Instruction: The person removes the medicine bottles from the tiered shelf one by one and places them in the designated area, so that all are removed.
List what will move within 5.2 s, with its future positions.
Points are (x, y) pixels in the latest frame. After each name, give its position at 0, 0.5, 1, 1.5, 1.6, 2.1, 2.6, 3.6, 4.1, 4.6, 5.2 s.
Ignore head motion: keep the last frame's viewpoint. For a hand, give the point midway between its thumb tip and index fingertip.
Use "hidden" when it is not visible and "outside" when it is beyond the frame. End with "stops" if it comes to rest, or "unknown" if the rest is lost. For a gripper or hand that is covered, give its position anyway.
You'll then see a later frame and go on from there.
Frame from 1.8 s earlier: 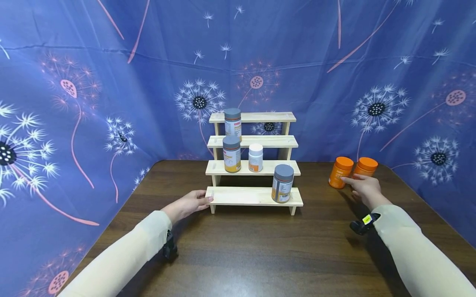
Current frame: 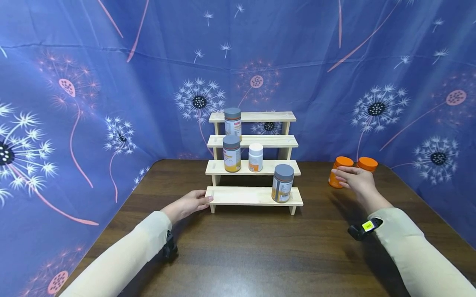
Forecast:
right hand: (344, 169) (341, 171) (340, 169) (334, 164) (333, 163) (328, 157) (315, 148) (286, 130) (273, 124) (259, 123) (246, 119)

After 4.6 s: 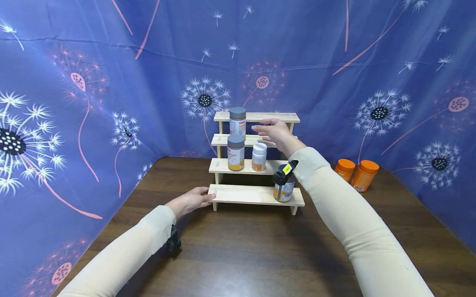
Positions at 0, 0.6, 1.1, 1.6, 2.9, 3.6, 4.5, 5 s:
gray-lidded medicine bottle with white and yellow label: (237, 123) (237, 123) (238, 123) (238, 123) (238, 124) (244, 122) (270, 117) (280, 120)
right hand: (264, 123) (251, 119) (243, 117) (242, 120) (243, 119) (250, 115) (278, 110) (288, 112)

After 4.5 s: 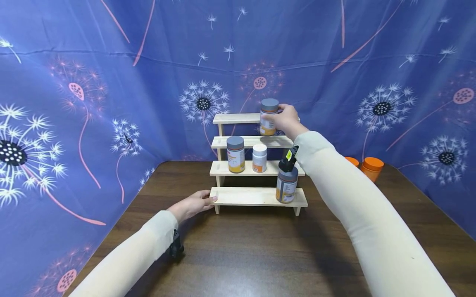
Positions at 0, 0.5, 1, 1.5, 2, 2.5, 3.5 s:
gray-lidded medicine bottle with white and yellow label: (269, 117) (278, 120) (286, 121) (299, 125) (307, 127) (317, 132) (319, 157)
right hand: (276, 110) (286, 111) (296, 112) (310, 116) (317, 118) (327, 123) (331, 151)

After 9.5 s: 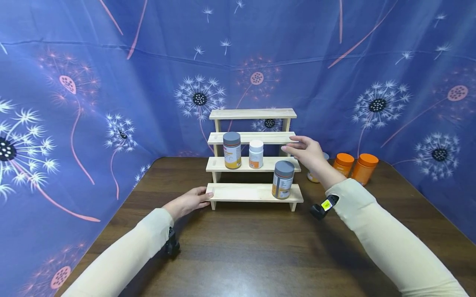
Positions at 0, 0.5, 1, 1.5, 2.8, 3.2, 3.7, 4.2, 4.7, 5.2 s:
small white medicine bottle with orange label: (256, 154) (256, 154) (256, 154) (256, 154) (259, 151) (266, 145) (283, 146) (297, 153) (304, 157) (311, 159)
right hand: (295, 141) (277, 141) (263, 144) (262, 144) (267, 140) (275, 134) (294, 134) (307, 143) (314, 147) (321, 149)

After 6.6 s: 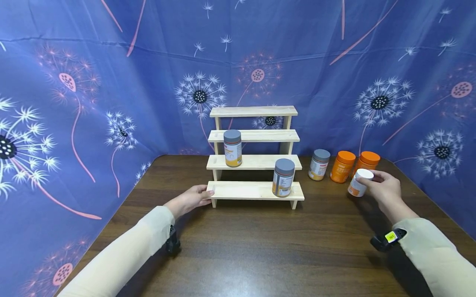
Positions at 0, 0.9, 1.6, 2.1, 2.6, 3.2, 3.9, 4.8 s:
small white medicine bottle with orange label: (360, 183) (380, 190) stops
right hand: (375, 175) (397, 184) unknown

